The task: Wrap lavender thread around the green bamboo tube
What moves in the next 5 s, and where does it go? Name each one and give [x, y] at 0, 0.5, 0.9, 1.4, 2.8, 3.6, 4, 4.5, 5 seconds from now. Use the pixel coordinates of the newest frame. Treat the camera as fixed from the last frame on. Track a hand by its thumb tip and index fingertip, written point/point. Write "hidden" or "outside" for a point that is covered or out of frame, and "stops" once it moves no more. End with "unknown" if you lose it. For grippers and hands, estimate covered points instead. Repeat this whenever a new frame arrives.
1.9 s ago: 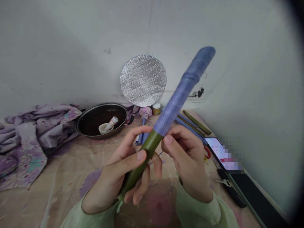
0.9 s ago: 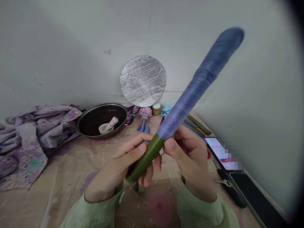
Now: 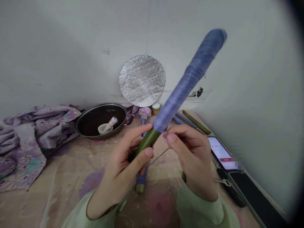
green bamboo tube partly wrapped in lavender thread: [173, 105] [175, 106] [171, 111] [169, 112] [174, 107] [174, 108] [173, 108] [173, 108] [163, 121]
lavender thread strand: [166, 133] [166, 138] [164, 140] [163, 140] [163, 141] [162, 142] [163, 144] [164, 144] [164, 141]
left hand: [149, 149]/[152, 127] [146, 150]/[154, 135] [139, 146]/[155, 142] [138, 145]/[155, 143] [157, 152]/[155, 139] [162, 153]/[158, 142] [157, 151]/[158, 140] [152, 149]/[166, 147] [149, 145]/[160, 150]
right hand: [164, 134]/[164, 141] [162, 135]/[163, 143] [159, 136]/[163, 147] [159, 137]/[162, 147] [158, 138]/[163, 145] [157, 141]/[164, 149] [158, 143]/[164, 150] [158, 143]/[168, 150] [160, 140]/[163, 146]

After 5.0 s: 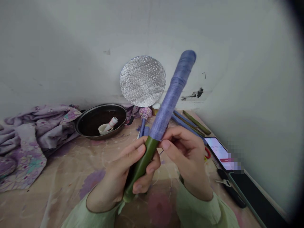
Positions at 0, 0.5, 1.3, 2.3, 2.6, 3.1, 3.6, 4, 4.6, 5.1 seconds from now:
green bamboo tube partly wrapped in lavender thread: [161, 122] [163, 119] [165, 116] [163, 113] [164, 115] [162, 113] [164, 113] [159, 123] [164, 110] [159, 113]
left hand: [147, 145]/[159, 150] [154, 152]/[157, 148] [159, 150]/[157, 141] [157, 146]/[157, 143] [154, 140]/[161, 150] [160, 147]/[157, 139] [156, 140]/[162, 139] [153, 140]/[161, 137] [156, 141]/[161, 142] [158, 142]/[157, 137]

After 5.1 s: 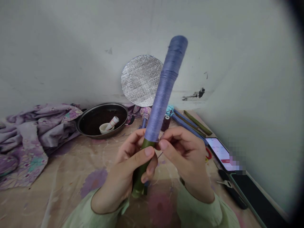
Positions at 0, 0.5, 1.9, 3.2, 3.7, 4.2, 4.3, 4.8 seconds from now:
green bamboo tube partly wrapped in lavender thread: [158, 114] [160, 111] [153, 107] [159, 109] [158, 111] [160, 116] [160, 118] [154, 120]
lavender thread strand: [159, 142] [159, 144] [155, 145] [158, 141] [156, 143] [158, 143] [159, 143] [153, 145]
left hand: [156, 145]/[155, 139] [151, 139]/[159, 137] [146, 135]/[153, 136] [150, 139]/[157, 134] [156, 147]/[157, 137] [153, 144]/[152, 128] [153, 144]/[153, 129] [145, 135]/[152, 136]
right hand: [156, 141]/[160, 145] [156, 143]/[161, 147] [153, 145]/[158, 143] [156, 141]/[159, 146] [152, 141]/[157, 147] [156, 142]/[160, 149] [157, 140]/[161, 148] [151, 144]/[156, 149]

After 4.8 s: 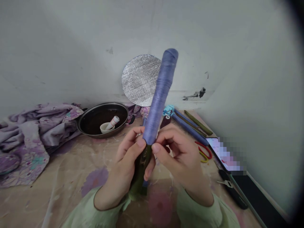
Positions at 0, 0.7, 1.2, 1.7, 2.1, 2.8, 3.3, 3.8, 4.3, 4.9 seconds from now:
green bamboo tube partly wrapped in lavender thread: [154, 120] [157, 121] [163, 120] [169, 116] [180, 115] [167, 107] [170, 107] [167, 110] [163, 116] [168, 117]
lavender thread strand: [153, 146] [157, 144] [148, 152] [148, 146] [155, 145] [154, 138] [158, 140] [159, 140] [158, 142] [158, 149]
left hand: [145, 135]/[152, 137] [144, 137]/[153, 138] [154, 165]/[160, 151] [152, 155]/[149, 133] [151, 151]/[158, 131] [144, 145]/[145, 127] [150, 142]/[152, 128] [143, 143]/[152, 131] [140, 140]/[150, 140] [142, 142]/[160, 146]
right hand: [150, 144]/[156, 149] [155, 143]/[160, 146] [145, 147]/[150, 126] [145, 141]/[157, 113] [153, 137]/[163, 111] [153, 141]/[153, 144] [154, 140]/[158, 145] [155, 141]/[159, 148] [156, 140]/[159, 147] [151, 145]/[148, 148]

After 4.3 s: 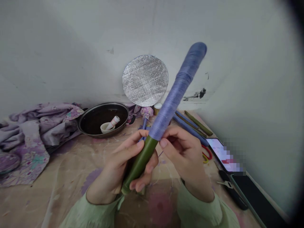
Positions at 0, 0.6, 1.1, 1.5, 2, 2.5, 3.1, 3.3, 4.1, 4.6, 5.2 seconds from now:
green bamboo tube partly wrapped in lavender thread: [165, 116] [170, 117] [178, 109] [180, 106] [172, 106] [171, 114] [169, 119] [166, 120] [172, 115] [189, 104] [171, 108]
lavender thread strand: [161, 141] [160, 148] [162, 139] [161, 139] [165, 137] [165, 140] [163, 142] [160, 142] [159, 147] [159, 141] [162, 137]
left hand: [142, 140]/[152, 140] [144, 142]/[162, 146] [159, 155]/[157, 128] [157, 153]/[157, 130] [153, 153]/[151, 130] [148, 154]/[152, 133] [140, 149]/[152, 136] [138, 147]/[150, 138] [141, 146]/[157, 152] [154, 153]/[154, 131] [153, 151]/[151, 128]
right hand: [158, 140]/[161, 146] [153, 145]/[150, 148] [157, 136]/[161, 142] [156, 138]/[157, 137] [164, 138]/[166, 146] [162, 138]/[164, 146] [158, 140]/[161, 149] [156, 140]/[159, 150] [152, 144]/[152, 140] [154, 138]/[156, 138] [160, 136]/[160, 144]

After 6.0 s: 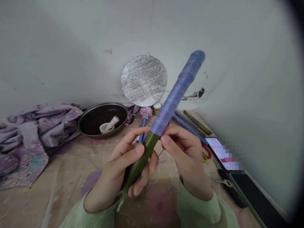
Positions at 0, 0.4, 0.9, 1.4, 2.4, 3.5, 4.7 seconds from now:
green bamboo tube partly wrapped in lavender thread: [163, 119] [161, 122] [173, 116] [179, 109] [170, 116] [182, 104] [175, 109]
left hand: [139, 143]/[154, 132] [135, 143]/[154, 128] [141, 140]/[154, 126] [149, 152]/[156, 125] [141, 152]/[157, 145] [152, 155]/[155, 145] [161, 156]/[156, 140]
right hand: [159, 135]/[160, 144] [155, 136]/[157, 143] [155, 137]/[154, 141] [154, 135]/[156, 136] [158, 141]/[161, 149] [160, 140]/[165, 149] [160, 141]/[165, 151]

